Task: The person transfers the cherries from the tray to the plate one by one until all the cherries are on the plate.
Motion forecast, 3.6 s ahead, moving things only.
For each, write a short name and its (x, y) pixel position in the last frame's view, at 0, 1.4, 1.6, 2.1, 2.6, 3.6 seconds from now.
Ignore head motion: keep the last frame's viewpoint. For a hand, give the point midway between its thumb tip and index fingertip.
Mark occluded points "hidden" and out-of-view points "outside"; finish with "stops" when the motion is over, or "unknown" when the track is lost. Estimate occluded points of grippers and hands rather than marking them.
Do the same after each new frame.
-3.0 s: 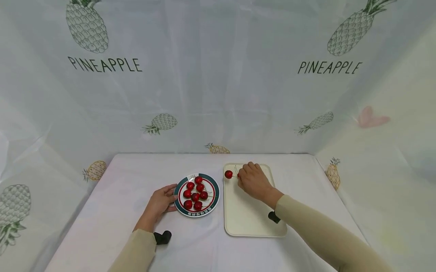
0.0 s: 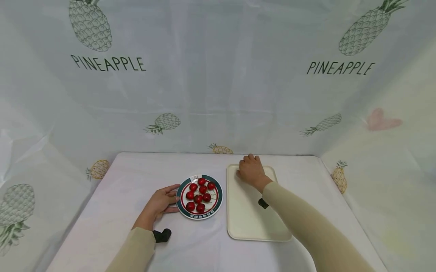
red cherry with stem: (245, 177) (245, 177) (245, 177) (244, 177) (237, 175) hidden
right hand: (244, 172) (257, 188) (254, 187) (254, 188) (251, 183) unknown

